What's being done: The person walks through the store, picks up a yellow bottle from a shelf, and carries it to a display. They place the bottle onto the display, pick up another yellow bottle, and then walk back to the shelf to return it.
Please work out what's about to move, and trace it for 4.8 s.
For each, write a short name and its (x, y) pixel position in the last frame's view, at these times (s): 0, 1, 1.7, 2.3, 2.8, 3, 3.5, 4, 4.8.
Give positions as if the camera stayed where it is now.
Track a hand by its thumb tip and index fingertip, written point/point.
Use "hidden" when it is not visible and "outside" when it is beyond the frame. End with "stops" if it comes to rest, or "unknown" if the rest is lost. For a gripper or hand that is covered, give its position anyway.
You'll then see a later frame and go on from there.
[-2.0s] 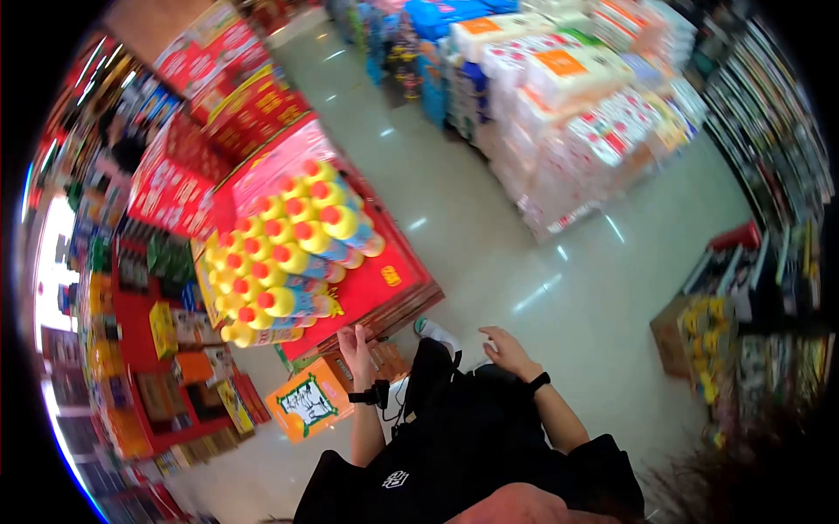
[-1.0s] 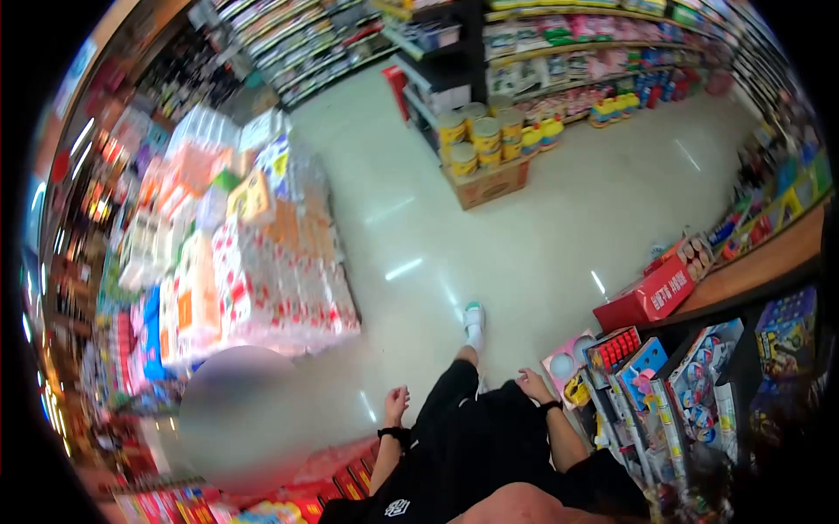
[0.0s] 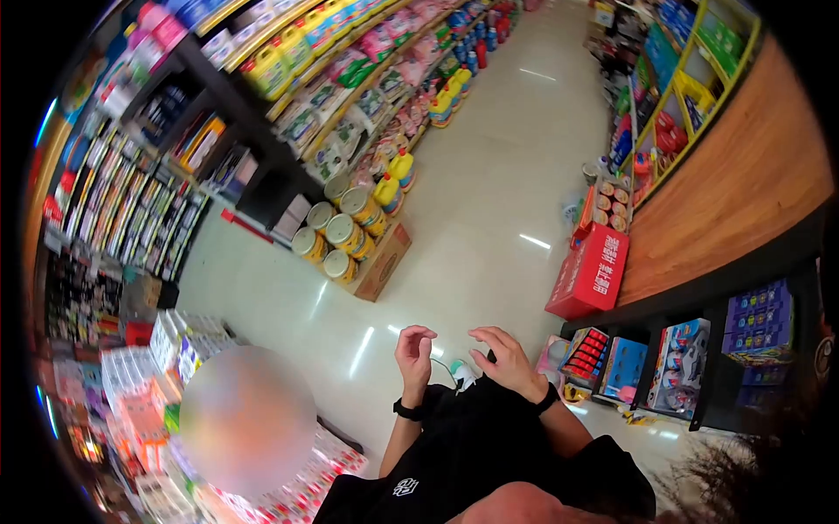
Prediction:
left hand: (427, 335)/(426, 329) (499, 145)/(495, 139) (460, 66)/(457, 64) (477, 48)/(475, 47) (500, 28)/(499, 27) (505, 26)/(505, 25) (526, 17)/(526, 17) (524, 5)/(522, 4) outside
right hand: (473, 352)/(472, 332) (518, 140)/(519, 126) (477, 64)/(479, 56) (486, 44)/(489, 39) (511, 20)/(513, 17) (516, 18)/(519, 15) (529, 11)/(532, 10) outside outside

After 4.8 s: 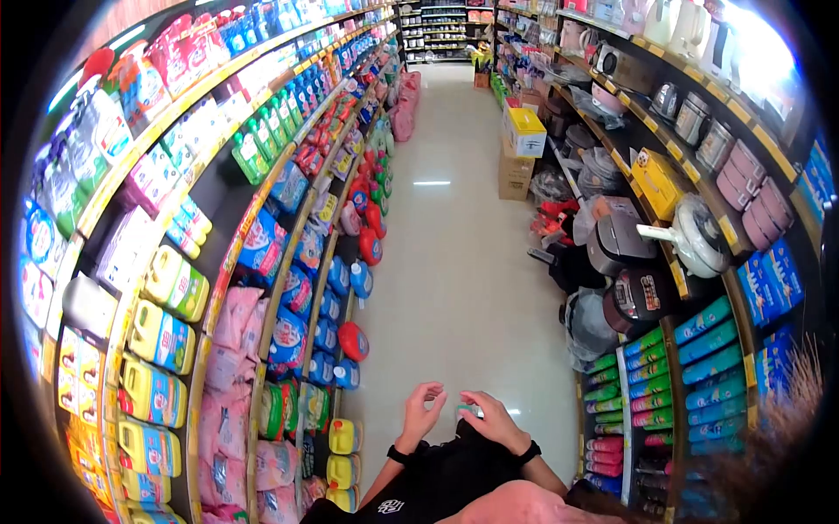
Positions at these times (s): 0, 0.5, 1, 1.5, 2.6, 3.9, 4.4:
left hand: (445, 393)/(440, 385) (427, 321)/(422, 315) (383, 245)/(382, 240) (385, 207)/(384, 203) (418, 134)/(417, 135) (440, 86)/(439, 86) (446, 80)/(444, 81)
right hand: (462, 412)/(461, 393) (452, 324)/(450, 306) (395, 255)/(397, 242) (387, 215)/(390, 206) (431, 127)/(432, 123) (440, 79)/(439, 76) (448, 74)/(447, 72)

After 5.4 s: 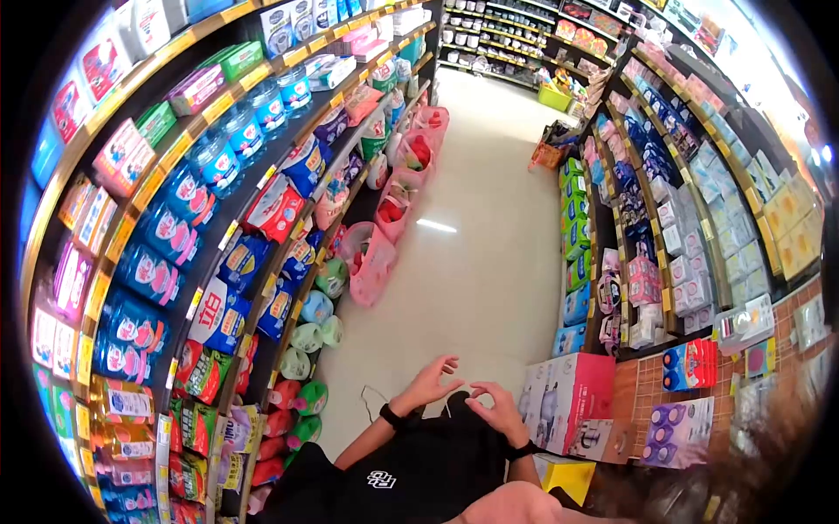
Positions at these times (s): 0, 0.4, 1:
left hand: (462, 383)/(457, 359) (455, 323)/(450, 306) (471, 230)/(462, 221)
right hand: (467, 402)/(472, 386) (472, 335)/(474, 323) (490, 226)/(489, 219)

